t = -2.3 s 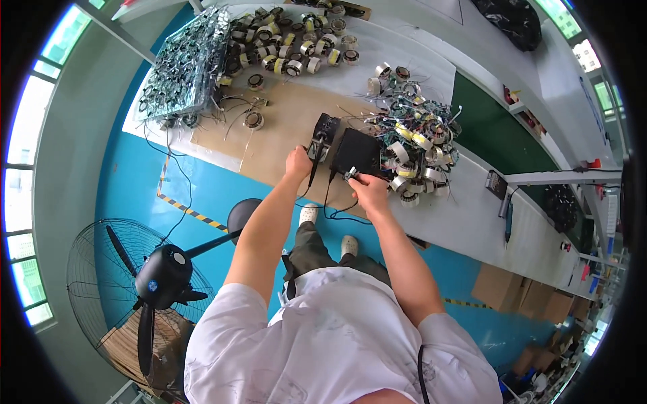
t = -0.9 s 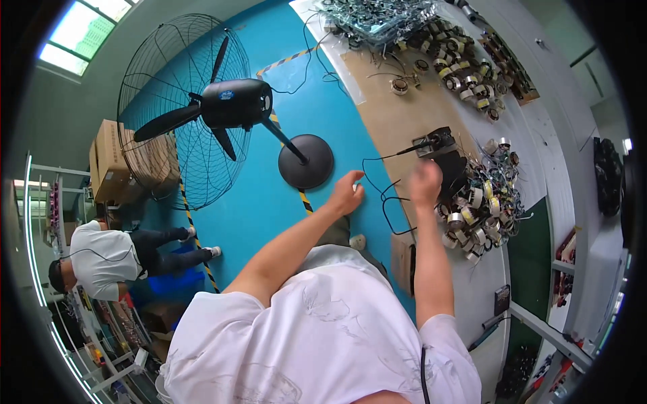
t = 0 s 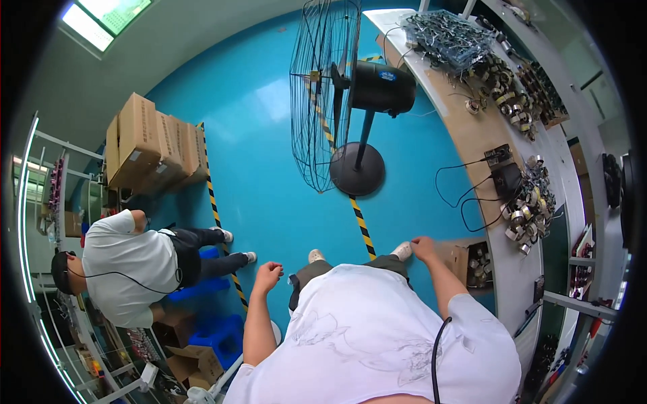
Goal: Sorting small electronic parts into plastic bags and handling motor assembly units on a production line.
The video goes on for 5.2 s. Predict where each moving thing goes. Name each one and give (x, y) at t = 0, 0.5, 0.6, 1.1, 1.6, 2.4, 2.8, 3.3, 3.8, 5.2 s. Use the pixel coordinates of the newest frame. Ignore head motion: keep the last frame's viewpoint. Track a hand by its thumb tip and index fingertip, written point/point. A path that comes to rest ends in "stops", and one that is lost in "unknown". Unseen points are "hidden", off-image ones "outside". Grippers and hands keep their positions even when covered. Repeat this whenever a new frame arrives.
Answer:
round green circuit board with white lead: hidden hidden hidden hidden hidden hidden hidden (449, 76) (467, 48) (418, 20)
left hand: (280, 268)/(281, 267) (253, 222)/(256, 221) (251, 204)/(255, 204) (203, 192)/(203, 195) (219, 108)/(219, 111) (266, 52)/(265, 53) (313, 32)/(312, 35) (359, 14)/(358, 17) (385, 19)/(386, 23) (427, 7)/(426, 15)
right hand: (409, 244)/(411, 243) (373, 266)/(377, 268) (361, 265)/(365, 268) (302, 234)/(305, 240) (288, 179)/(289, 184) (346, 72)/(346, 76) (403, 58)/(404, 63) (452, 76)/(457, 79) (466, 47)/(468, 51) (425, 21)/(424, 24)

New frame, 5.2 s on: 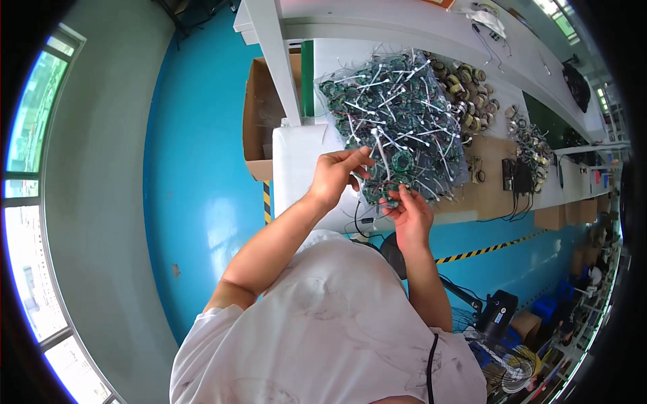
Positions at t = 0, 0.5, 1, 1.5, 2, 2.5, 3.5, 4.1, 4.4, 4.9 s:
clear plastic tray of wired green circuit boards: (392, 121) (392, 121) (387, 121) (380, 122) (383, 123) (391, 124) (385, 137) (349, 135) (352, 126) (343, 107)
round green circuit board with white lead: (389, 192) (438, 154) hidden hidden hidden hidden hidden hidden hidden hidden
left hand: (364, 150)/(370, 156) (316, 165)/(316, 170) (327, 109)/(325, 115) (318, 105)/(321, 109) (321, 98)/(328, 94) (338, 93)/(347, 88) (326, 122)/(335, 118) (290, 114)/(301, 113) (299, 97)/(307, 97) (309, 57)/(314, 63)
right hand: (407, 188)/(400, 186) (436, 155)/(439, 157) (427, 181)/(423, 184) (420, 173)/(419, 176) (428, 169)/(425, 167) (443, 170)/(443, 166) (435, 204)/(440, 203) (390, 182)/(391, 183) (387, 172)/(389, 173) (347, 149)/(349, 150)

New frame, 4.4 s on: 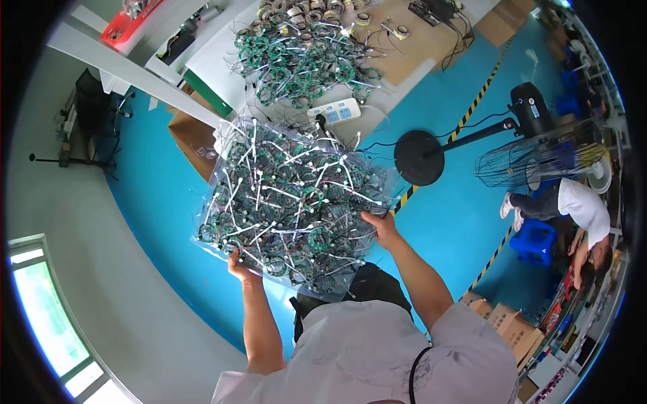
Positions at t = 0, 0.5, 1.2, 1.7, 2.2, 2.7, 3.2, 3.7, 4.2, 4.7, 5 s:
clear plastic tray of wired green circuit boards: (293, 207) (272, 186) (260, 183) (260, 177) (278, 162) (293, 169) (406, 115) stops
white power strip: (335, 112) (335, 112) (335, 112) (326, 113) (428, 124) (429, 158) (414, 155) (415, 140) (421, 151) (427, 156) (417, 132)
black fan plug with cord: (320, 120) (320, 120) (320, 120) (320, 120) (375, 143) (431, 171) (421, 165) (423, 155) (425, 165) (431, 170) (436, 190)
left hand: (235, 249)/(238, 235) (195, 202)/(205, 195) (203, 213)/(214, 205) (204, 214)/(216, 204) (219, 201)/(231, 192) (214, 201)/(223, 203) (400, 133)/(388, 142) (431, 129)/(429, 143) (439, 139)/(435, 153) (446, 145)/(437, 156) (439, 122)/(430, 134)
right hand: (363, 213)/(365, 205) (314, 230)/(316, 222) (373, 212)/(369, 210) (342, 116)/(334, 103) (417, 125)/(430, 106) (429, 165)/(442, 143) (434, 163)/(440, 140) (439, 152)/(440, 142) (435, 163)/(435, 158) (446, 169)/(444, 165) (444, 188)/(444, 184)

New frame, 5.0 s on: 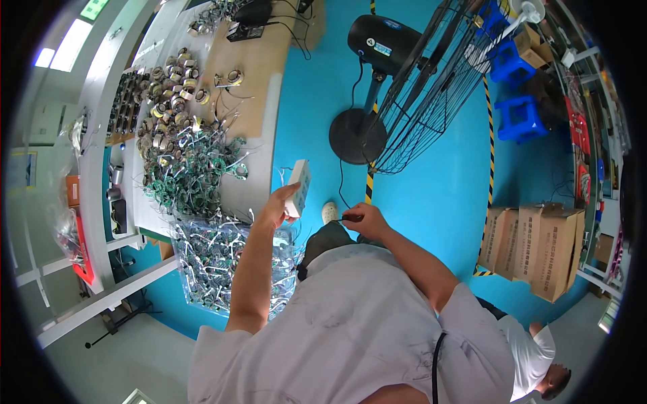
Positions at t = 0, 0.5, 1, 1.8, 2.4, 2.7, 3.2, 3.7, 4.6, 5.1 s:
white power strip: (297, 188) (271, 72) outside outside outside outside outside outside outside outside
black fan plug with cord: (351, 217) (353, 219) (375, 213) hidden hidden hidden hidden hidden hidden hidden
left hand: (294, 185)/(301, 192) (245, 65)/(279, 66) outside unknown
right hand: (345, 224)/(347, 217) (347, 223)/(349, 217) (379, 215)/(377, 205) (521, 183)/(518, 182) (517, 99)/(514, 100) (504, 58)/(502, 59) outside outside outside outside

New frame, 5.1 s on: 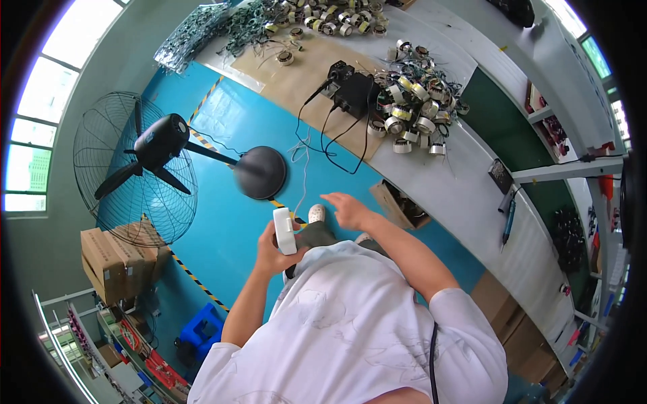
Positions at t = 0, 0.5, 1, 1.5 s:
white power strip: (285, 230) (167, 224) (208, 163) (253, 167)
left hand: (306, 250)/(293, 222) (210, 232)/(191, 195) (236, 179)/(225, 156) (264, 192)/(260, 172)
right hand: (335, 214)/(322, 196) (297, 197)/(294, 193) (296, 189)/(299, 171) (292, 176)/(291, 177)

